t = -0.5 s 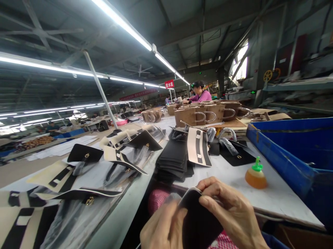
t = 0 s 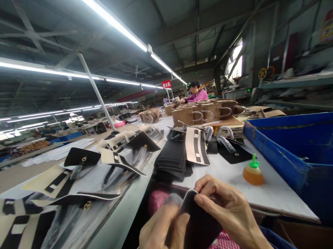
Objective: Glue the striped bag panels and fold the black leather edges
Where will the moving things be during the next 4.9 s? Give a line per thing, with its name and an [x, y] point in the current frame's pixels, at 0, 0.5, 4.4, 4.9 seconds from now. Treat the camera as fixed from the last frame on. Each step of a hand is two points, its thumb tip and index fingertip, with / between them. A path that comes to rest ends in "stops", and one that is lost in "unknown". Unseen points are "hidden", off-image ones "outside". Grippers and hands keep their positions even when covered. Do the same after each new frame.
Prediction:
black and cream bag panel with gold clasp: [197, 225] [198, 231] [131, 239] [137, 245]
right hand: [195, 192]/[205, 208] [192, 199]/[195, 199] [153, 198]/[162, 205] [135, 230]/[148, 222]

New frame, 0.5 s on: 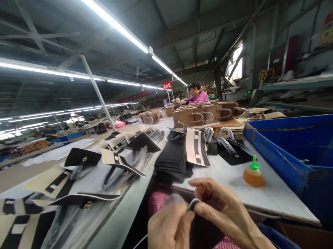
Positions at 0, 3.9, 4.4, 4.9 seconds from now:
black and cream bag panel with gold clasp: [198, 232] [131, 239] [137, 245] outside
right hand: [192, 200]/[195, 200] [154, 199]/[162, 206] [136, 230]/[148, 222] [145, 230]/[162, 235]

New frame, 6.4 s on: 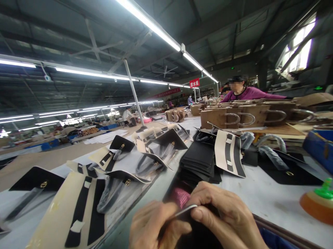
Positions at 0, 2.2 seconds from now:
black and cream bag panel with gold clasp: [190, 232] [183, 230]
left hand: [185, 221]/[178, 214] [184, 215]/[178, 201]
right hand: [190, 206]/[191, 217] [174, 203]/[181, 212]

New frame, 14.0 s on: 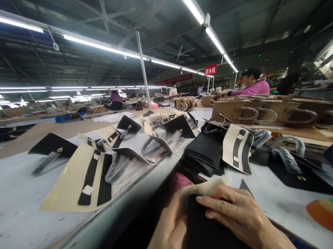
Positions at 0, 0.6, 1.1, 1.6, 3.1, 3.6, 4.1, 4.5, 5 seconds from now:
black leather sheet: [216, 223] [218, 223] [220, 227] [222, 228] [219, 226] [219, 225] [220, 224] [221, 225] [219, 228]
cream striped bag panel with wrapped handle: [195, 192] [200, 193] [201, 197] [209, 194] [199, 197] [200, 197] [199, 197] [203, 191] [205, 194]
left hand: [193, 201]/[198, 185] [191, 212]/[188, 192] [187, 211]/[187, 198] [192, 207]/[200, 198] unknown
right hand: [210, 210]/[197, 200] [207, 203]/[195, 196] [208, 207]/[197, 201] [205, 211]/[193, 203] [219, 189]/[216, 186] [221, 189]/[212, 189] [217, 188]/[213, 194] [212, 191]/[210, 199] [223, 188]/[220, 188]

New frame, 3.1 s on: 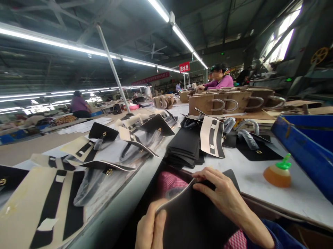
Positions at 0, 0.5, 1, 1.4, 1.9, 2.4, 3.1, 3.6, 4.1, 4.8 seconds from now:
black leather sheet: [197, 216] [196, 215] [197, 214] [199, 214] [198, 218] [200, 218] [197, 199] [204, 203] [204, 205] [211, 207]
cream striped bag panel with wrapped handle: [178, 194] [178, 194] [177, 193] [182, 186] [184, 188] [184, 189] [189, 172] [188, 184] [182, 186] [207, 180]
right hand: [194, 180]/[193, 178] [195, 181]/[189, 182] [192, 180]/[190, 187] [188, 184]/[188, 192] [197, 179]/[195, 179] [195, 179]/[195, 183] [215, 172]/[218, 176] [218, 172]/[223, 181] [216, 179]/[221, 189] [216, 186]/[220, 196]

